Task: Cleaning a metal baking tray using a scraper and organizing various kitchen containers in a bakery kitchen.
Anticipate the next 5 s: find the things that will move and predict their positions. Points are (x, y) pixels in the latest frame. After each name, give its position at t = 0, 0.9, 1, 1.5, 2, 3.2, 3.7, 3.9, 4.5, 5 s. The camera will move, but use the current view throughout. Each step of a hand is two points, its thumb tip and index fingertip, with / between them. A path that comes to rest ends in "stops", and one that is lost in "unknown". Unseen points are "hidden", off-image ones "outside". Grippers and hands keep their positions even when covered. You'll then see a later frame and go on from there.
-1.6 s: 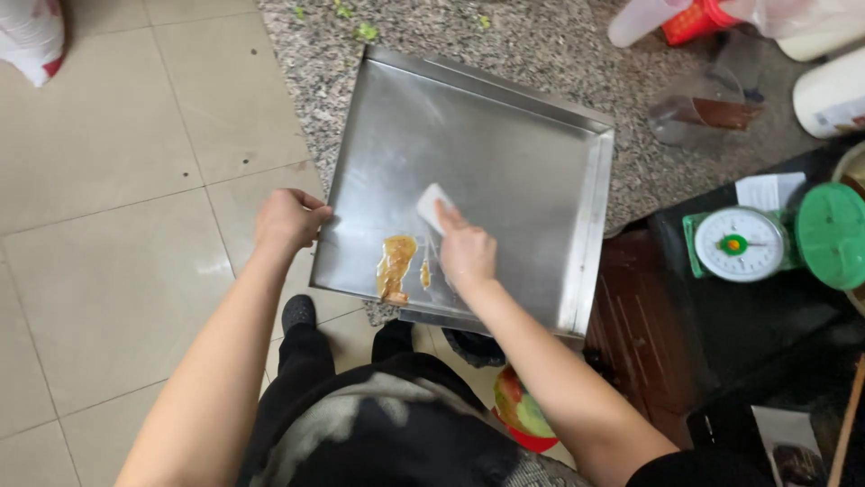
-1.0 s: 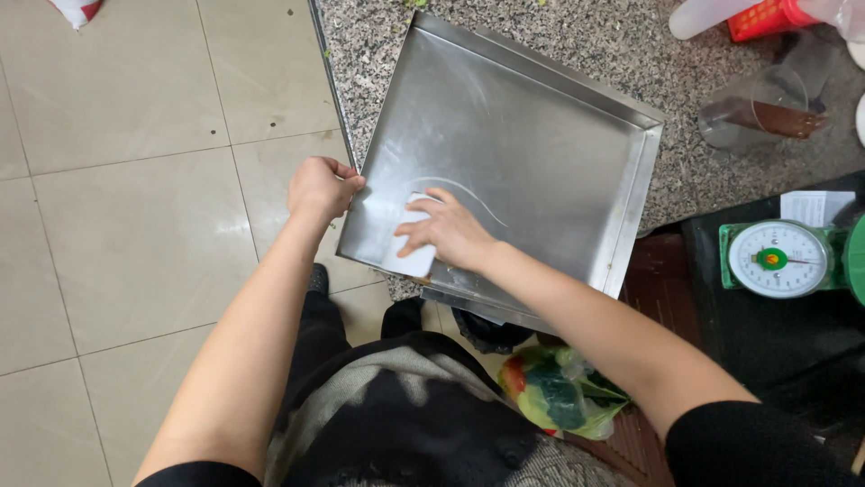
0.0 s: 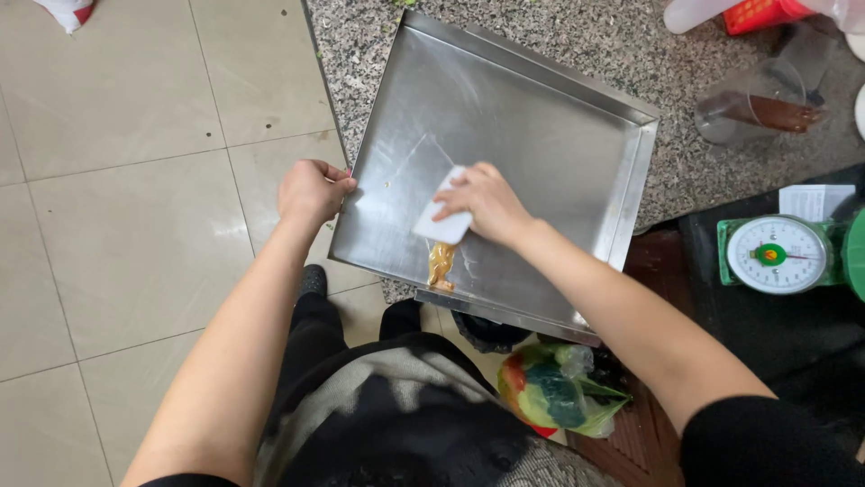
white plastic scraper: (447, 207) (450, 240) (444, 256) (446, 262) (464, 258) (540, 373) (495, 329) (483, 338) (564, 432) (689, 332)
left hand: (353, 183)/(344, 188) (356, 182)/(347, 184) (356, 182)/(347, 184) (353, 180)/(345, 182) (350, 170)/(341, 175) (425, 385)/(427, 379) (430, 365)/(433, 359) (426, 366)/(429, 360) (427, 385)/(431, 376) (463, 362)/(468, 348)
right hand: (455, 214)/(435, 218) (468, 239)/(464, 220) (457, 253)/(453, 235) (454, 261)/(444, 244) (483, 258)/(463, 243) (547, 388)/(548, 374) (485, 337)/(498, 321) (468, 349)/(483, 334) (562, 442)/(563, 432) (680, 350)/(695, 335)

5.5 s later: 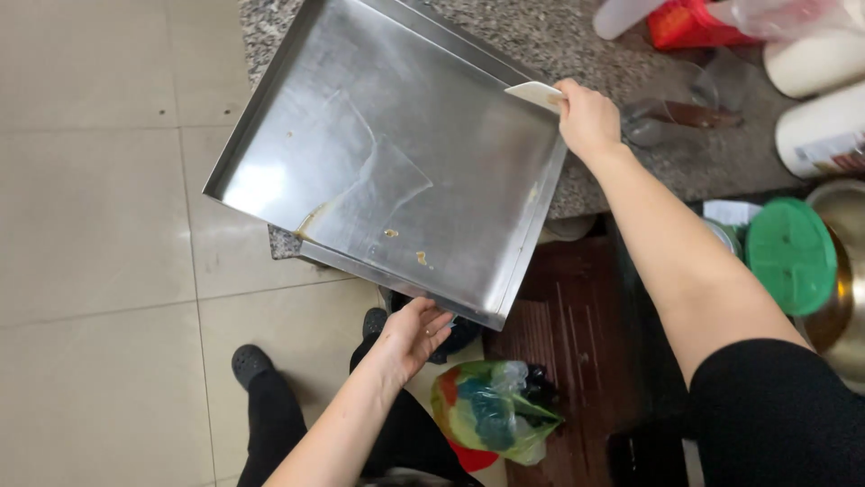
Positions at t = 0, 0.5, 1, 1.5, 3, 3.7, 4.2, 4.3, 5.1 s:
square metal baking tray: (395, 152) (386, 159) (397, 165) (406, 163) (415, 172) (421, 173) (424, 160) stops
white plastic scraper: (538, 96) (519, 135) (472, 252) (457, 239) (362, 251) (324, 216) (346, 206) (373, 197) (543, 391)
left hand: (426, 299)/(440, 299) (407, 286)/(428, 297) (403, 287)/(412, 298) (410, 291)/(426, 295) (352, 286)/(352, 258) (320, 278)/(310, 247) (332, 284)/(313, 262) (349, 289)/(338, 272) (317, 366)/(322, 344)
right hand: (564, 99)/(558, 87) (539, 137)/(539, 126) (489, 252)/(489, 242) (467, 238)/(457, 219) (370, 249)/(372, 232) (329, 214)/(335, 196) (347, 206)/(333, 196) (375, 197)/(361, 184) (543, 417)/(537, 386)

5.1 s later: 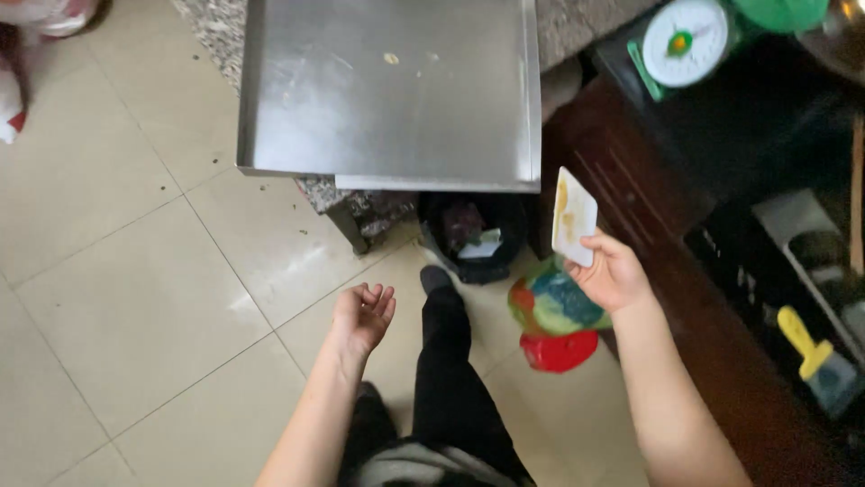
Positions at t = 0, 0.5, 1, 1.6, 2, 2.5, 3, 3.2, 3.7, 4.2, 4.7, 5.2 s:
square metal baking tray: (389, 74) (389, 74) (389, 74) (389, 74) (389, 74) (389, 74) (387, 117) (388, 120) (396, 131) (407, 131) (407, 123) (397, 132)
white plastic scraper: (574, 218) (505, 278) (471, 261) (543, 387) (628, 268) (476, 25) (452, 29) (438, 137) (415, 31) (352, 96) (342, 143) (457, 129)
left hand: (374, 295)/(371, 281) (381, 346)/(381, 324) (374, 349)/(374, 329) (359, 385)/(365, 363) (344, 330)/(351, 312) (374, 209)/(391, 210) (381, 213)/(397, 214) (380, 215)/(393, 217) (358, 217)/(371, 214) (353, 223)/(364, 217) (352, 227)/(365, 220) (388, 234)/(398, 234)
right hand: (584, 239)/(568, 218) (498, 285)/(506, 275) (461, 276)/(470, 258) (543, 385)/(548, 373) (632, 278)/(639, 259) (503, 33)/(488, 17) (472, 38)/(458, 28) (460, 140)/(438, 128) (431, 46)/(414, 33) (376, 97)/(349, 88) (355, 133)/(337, 144) (473, 129)/(464, 119)

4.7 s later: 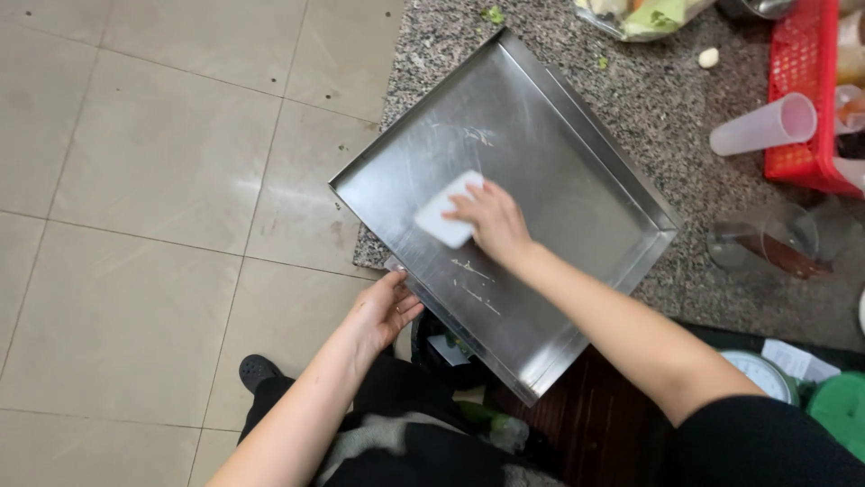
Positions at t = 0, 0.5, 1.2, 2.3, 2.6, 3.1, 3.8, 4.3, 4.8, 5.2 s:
square metal baking tray: (507, 214) (495, 216) (501, 218) (464, 215) (464, 215) (464, 215) (464, 215) (488, 189) (444, 209) (296, 137)
white plastic scraper: (453, 210) (549, 273) (501, 330) (459, 367) (461, 325) (411, 355) (453, 236) hidden hidden hidden
left hand: (403, 272)/(416, 275) (425, 304)/(432, 309) (443, 332)/(454, 330) (318, 359)/(331, 347) (313, 352)/(325, 339) (309, 350)/(322, 337) (303, 355)/(315, 346) (465, 291)/(469, 283) (376, 280)/(368, 254) (110, 224)/(121, 198)
right hand: (470, 214)/(450, 211) (562, 287)/(561, 272) (507, 335)/(504, 298) (450, 369)/(471, 365) (445, 331)/(464, 320) (401, 370)/(420, 358) (426, 302)/(426, 304) (545, 407)/(538, 391) (669, 429)/(669, 409) (510, 232)/(550, 217)

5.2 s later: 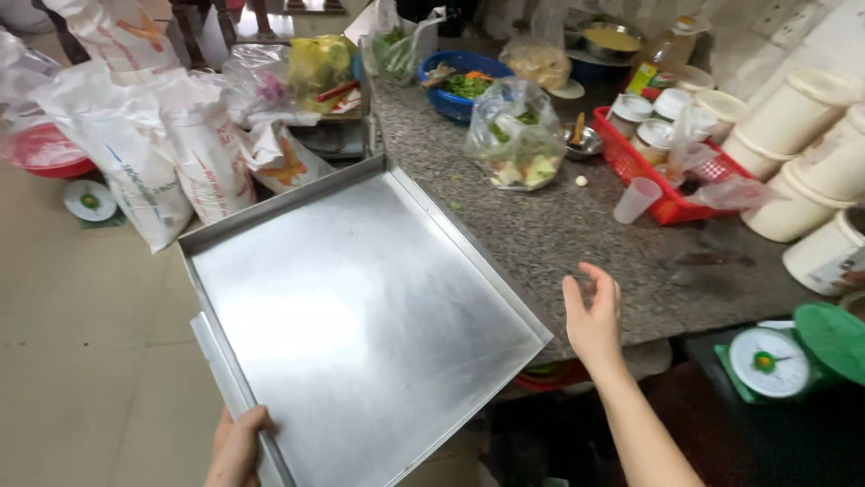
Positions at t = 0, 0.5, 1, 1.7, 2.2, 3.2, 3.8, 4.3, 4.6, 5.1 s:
square metal baking tray: (358, 318) (202, 240) (237, 121) (279, 55) (321, 49) (371, 55) (400, 80) (422, 73) (435, 69) (435, 69)
clear plastic bag of green herbs: (397, 49) (397, 49) (397, 49) (397, 49) (412, 50) (491, 52) (504, 47) (517, 39) stops
blue colander with vegetables and utensils: (459, 84) (459, 84) (459, 84) (459, 84) (459, 84) (459, 84) (459, 84) (459, 84) (459, 84) (498, 67)
left hand: (264, 418)/(261, 399) (56, 324)/(57, 303) (130, 79)/(125, 91) outside outside outside (372, 10)/(372, 12) unknown
right hand: (563, 285)/(578, 269) (319, 169)/(320, 183) (331, 71)/(332, 85) (343, 39)/(356, 46) (417, 3)/(444, 9) outside (510, 9)/(527, 13) (425, 8)/(435, 2) (393, 19)/(400, 21) (335, 82)/(340, 90)

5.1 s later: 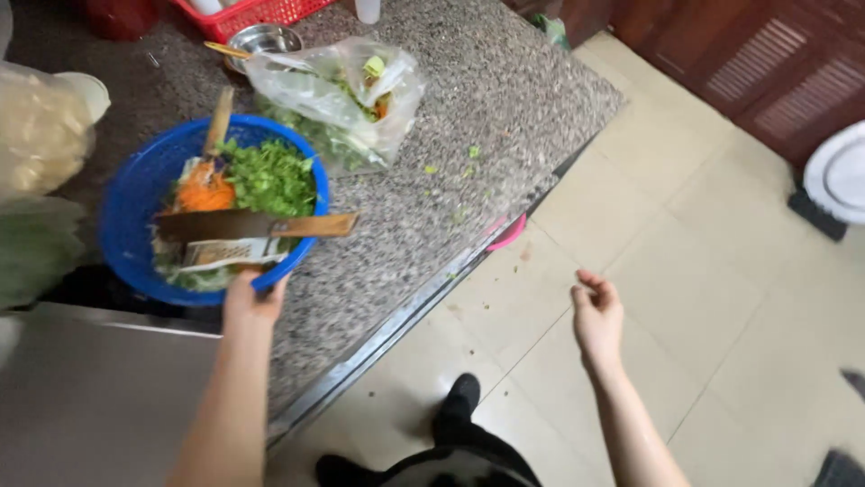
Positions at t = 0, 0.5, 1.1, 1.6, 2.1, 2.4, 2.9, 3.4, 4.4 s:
blue colander with vegetables and utensils: (216, 210) (256, 228) (256, 194) (256, 194) hidden hidden hidden hidden hidden
clear plastic bag of vegetable scraps: (338, 106) (338, 106) (331, 113) (398, 44) outside outside (574, 32) (574, 32) hidden
left hand: (262, 270)/(264, 256) (321, 279)/(334, 269) (305, 111)/(304, 113) (385, 30)/(385, 17) outside outside (572, 49)/(554, 45) (623, 42)/(615, 38) outside
right hand: (577, 288)/(580, 275) (509, 187)/(505, 179) (421, 75)/(449, 84) (424, 23)/(415, 23) outside outside (589, 63)/(593, 68) (671, 59)/(662, 63) (813, 1)/(803, 6)

